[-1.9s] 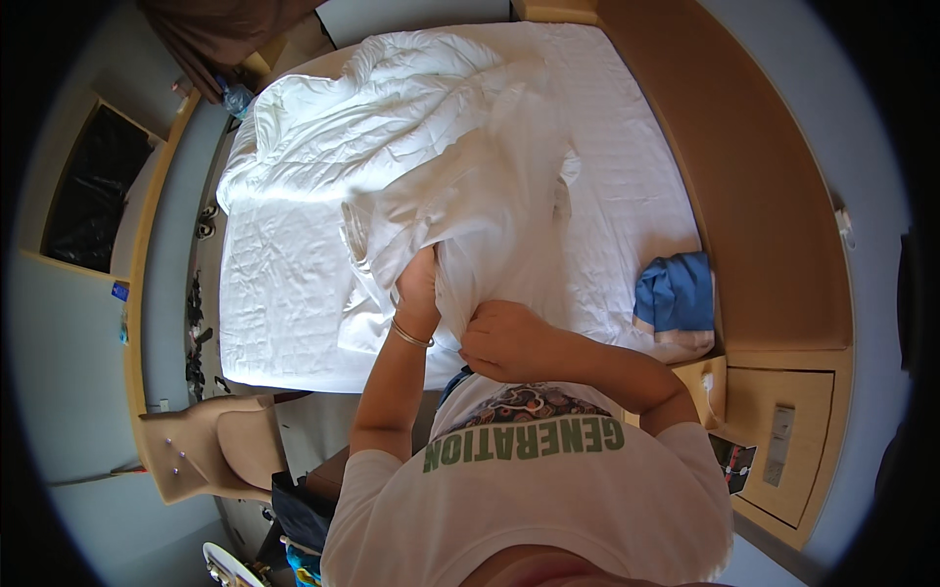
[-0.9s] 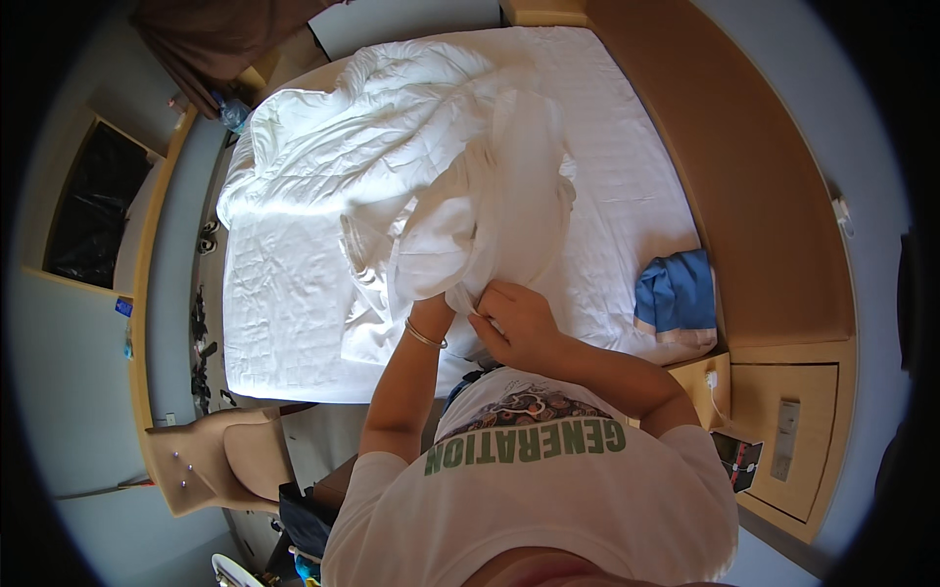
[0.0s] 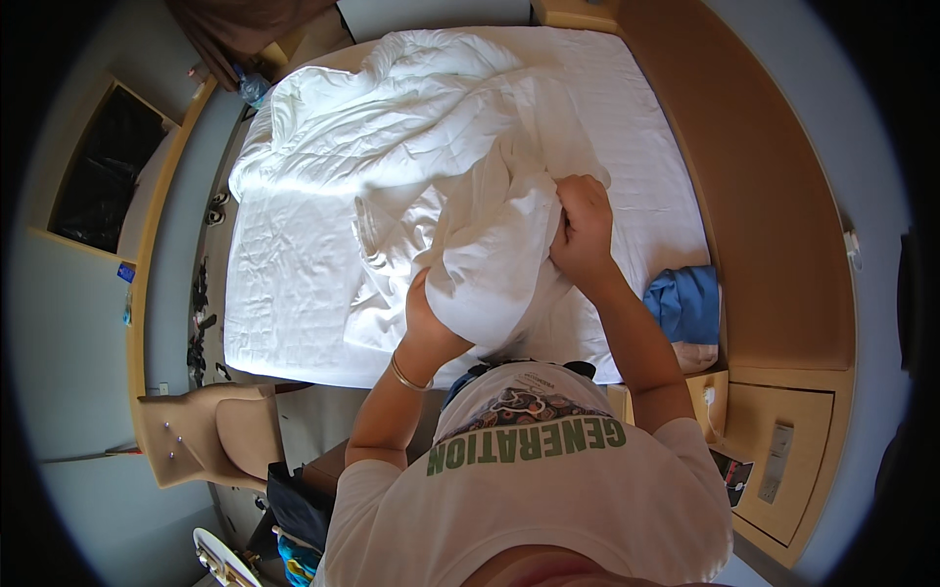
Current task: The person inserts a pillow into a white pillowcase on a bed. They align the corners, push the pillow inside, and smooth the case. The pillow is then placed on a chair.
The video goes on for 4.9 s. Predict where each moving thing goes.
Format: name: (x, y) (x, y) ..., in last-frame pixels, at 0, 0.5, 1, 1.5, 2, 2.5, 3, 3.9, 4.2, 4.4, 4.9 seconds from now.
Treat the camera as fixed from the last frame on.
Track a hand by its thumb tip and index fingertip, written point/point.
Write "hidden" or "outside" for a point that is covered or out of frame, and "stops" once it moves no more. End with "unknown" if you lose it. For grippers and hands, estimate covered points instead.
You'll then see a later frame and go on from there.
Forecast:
white pillowcase: (492, 249) (490, 259) (492, 252) (496, 261) (529, 248) (507, 235) (481, 236) (499, 227) (515, 216) (518, 215) (482, 227)
left hand: (484, 310)/(481, 274) (501, 359)/(492, 309) (429, 213)/(439, 207) (479, 256)/(485, 240) (494, 268)/(497, 231) (503, 273)/(498, 253) (431, 225)/(440, 209) (442, 254)/(439, 246) (497, 287)/(485, 271) (508, 295)/(500, 292) (461, 235)/(448, 223)
right hand: (561, 207)/(548, 191) (547, 221)/(535, 204) (553, 222)/(544, 204) (564, 222)/(555, 207) (575, 230)/(574, 215) (532, 236)/(540, 221) (509, 278)/(517, 279) (520, 249)/(524, 238) (541, 212)/(535, 204) (543, 196)/(539, 191) (505, 224)/(522, 222)

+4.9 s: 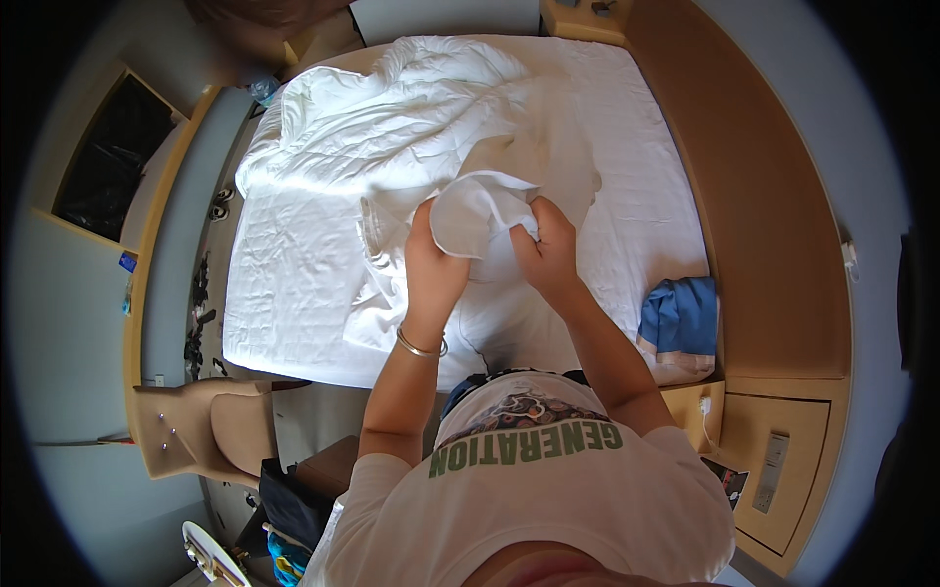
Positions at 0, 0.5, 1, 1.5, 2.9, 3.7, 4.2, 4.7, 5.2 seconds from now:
white pillowcase: (488, 227) (479, 230) (465, 249) (534, 229) (541, 271) (594, 274) (559, 234) (565, 288) (575, 329)
white pillow: hidden hidden hidden hidden hidden hidden (366, 212) (446, 230) (493, 225)
left hand: (467, 235)/(454, 222) (439, 205)/(455, 194) (414, 215)/(438, 206) (467, 228)/(468, 240) (562, 328)/(554, 332) (492, 163)/(487, 183) (436, 182)/(431, 199) (520, 291)/(512, 291) (580, 273)/(559, 247)
right hand: (510, 226)/(526, 225) (496, 270)/(510, 270) (503, 269)/(517, 250) (559, 234)/(555, 224) (589, 253)/(597, 262) (641, 265)/(642, 262) (666, 196)/(665, 207) (619, 311)/(637, 286) (595, 354)/(607, 340)

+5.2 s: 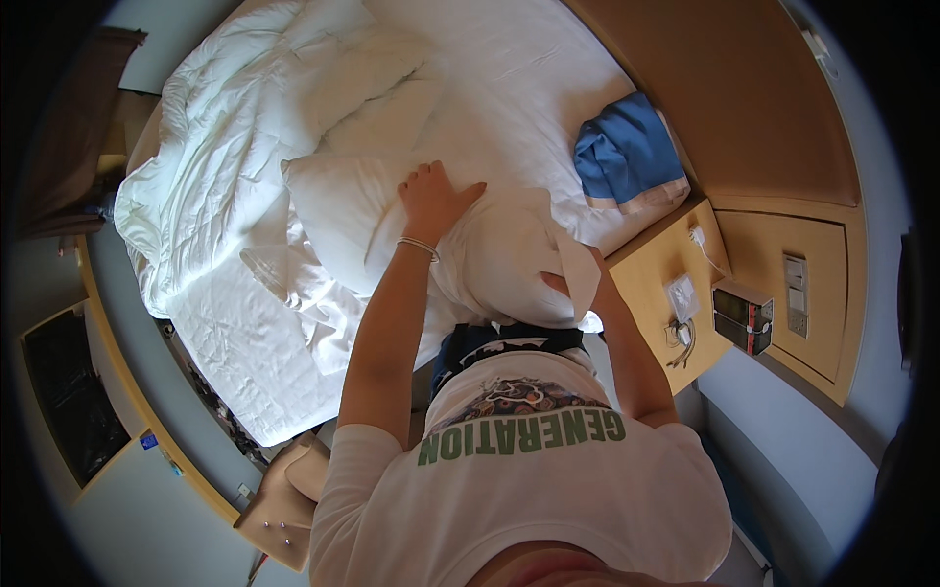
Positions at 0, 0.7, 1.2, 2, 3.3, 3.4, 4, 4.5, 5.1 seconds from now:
white pillowcase: (507, 257) (491, 233) (440, 193) (472, 211) (470, 182) (479, 183) (456, 212) (459, 231) (512, 183)
white pillow: (350, 213) (339, 262) (305, 249) (329, 232) (313, 234) (321, 231) (336, 214) (327, 212) (299, 224)
left hand: (478, 187)/(439, 169) (280, 220)/(285, 241) (439, 264)/(432, 266) (379, 223)/(393, 233) (403, 224)/(417, 229) (408, 225)/(422, 231) (355, 269)/(350, 277) (403, 228)/(368, 217) (328, 277)/(336, 285)
right hand: (543, 277)/(548, 252) (595, 178)/(599, 159) (488, 81)/(473, 83) (520, 225)/(504, 224) (551, 207)/(559, 186) (549, 220)/(559, 193) (497, 267)/(501, 258) (426, 181)/(446, 181) (427, 289)/(434, 276)

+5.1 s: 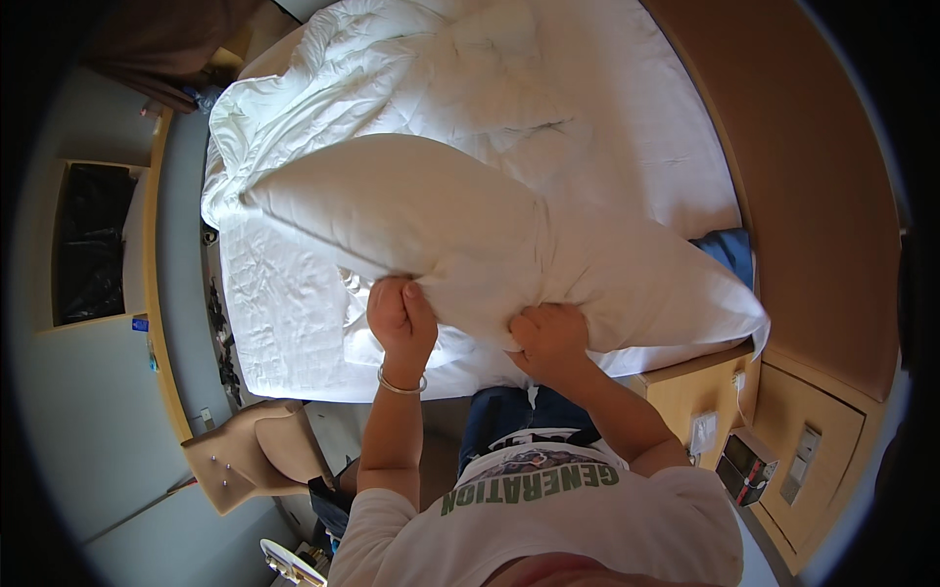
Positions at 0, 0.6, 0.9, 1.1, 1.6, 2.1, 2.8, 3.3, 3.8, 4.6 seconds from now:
white pillowcase: (624, 279) (580, 307) (544, 300) (540, 314) (551, 333) (531, 346) (508, 371) (532, 316) (523, 294) (473, 305)
white pillow: (411, 220) (438, 278) (413, 256) (416, 267) (417, 280) (372, 291) (354, 341) (393, 262) (406, 278) (384, 255)
left hand: (417, 285)/(420, 296) (512, 336)/(506, 335) (443, 280)/(448, 280) (446, 327)/(450, 332) (485, 299)/(495, 313) (414, 301)/(420, 308) (362, 354)/(375, 367) (399, 350)/(414, 359) (461, 323)/(456, 330) (401, 283)/(403, 289)
right hand: (503, 339)/(516, 331) (517, 329)/(524, 324) (513, 321)/(520, 322) (513, 287)/(520, 285) (519, 296)/(542, 311) (493, 353)/(517, 341) (451, 368)/(460, 353) (468, 394)/(473, 385) (488, 370)/(499, 359) (423, 291)/(416, 273)

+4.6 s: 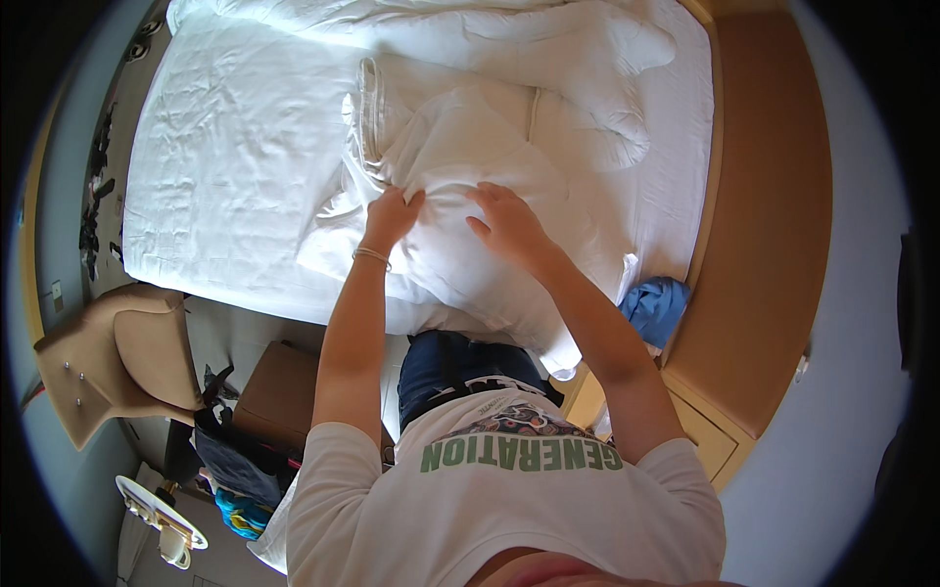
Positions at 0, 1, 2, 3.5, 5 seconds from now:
white pillowcase: (514, 257) (540, 296) (482, 223) (568, 262) (461, 338)
white pillow: (426, 154) (453, 196) (431, 132) hidden (455, 383)
left hand: (424, 194)/(410, 198) (469, 278)/(467, 275) (413, 236)/(404, 243) (573, 319)/(558, 318) (349, 350)/(361, 322)
right hand: (472, 220)/(472, 197) (545, 234)/(546, 231) (518, 108)/(503, 116) (581, 245)/(586, 232) (430, 324)/(416, 287)

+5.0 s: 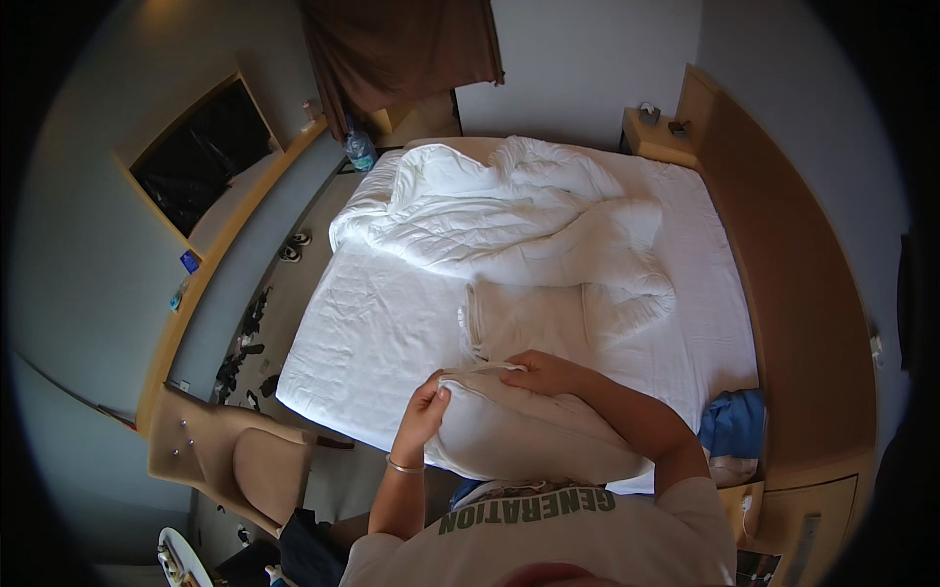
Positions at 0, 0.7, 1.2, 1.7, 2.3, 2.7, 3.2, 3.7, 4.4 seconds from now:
white pillowcase: (521, 396) (504, 394) (515, 394) (490, 417) (474, 391) (491, 379) (508, 386) (536, 388) (501, 346)
white pillow: (521, 433) (532, 455) (536, 477) (537, 502) (534, 479) (525, 467) (525, 464) (504, 455) hidden
left hand: (453, 387)/(462, 382) (465, 354)/(458, 367) (494, 410)/(493, 401) (476, 455)/(469, 456) (474, 407)/(475, 402) (470, 395)/(472, 385) (451, 415)/(454, 405) (462, 393)/(462, 396) (523, 383)/(513, 386)
right hand: (500, 379)/(496, 376) (529, 377)/(518, 351) (523, 359)/(525, 354) (510, 446)/(512, 444) (502, 409)/(509, 391) (513, 391)/(514, 374) (566, 394)/(560, 383) (520, 476)/(506, 438) (512, 353)/(534, 314)

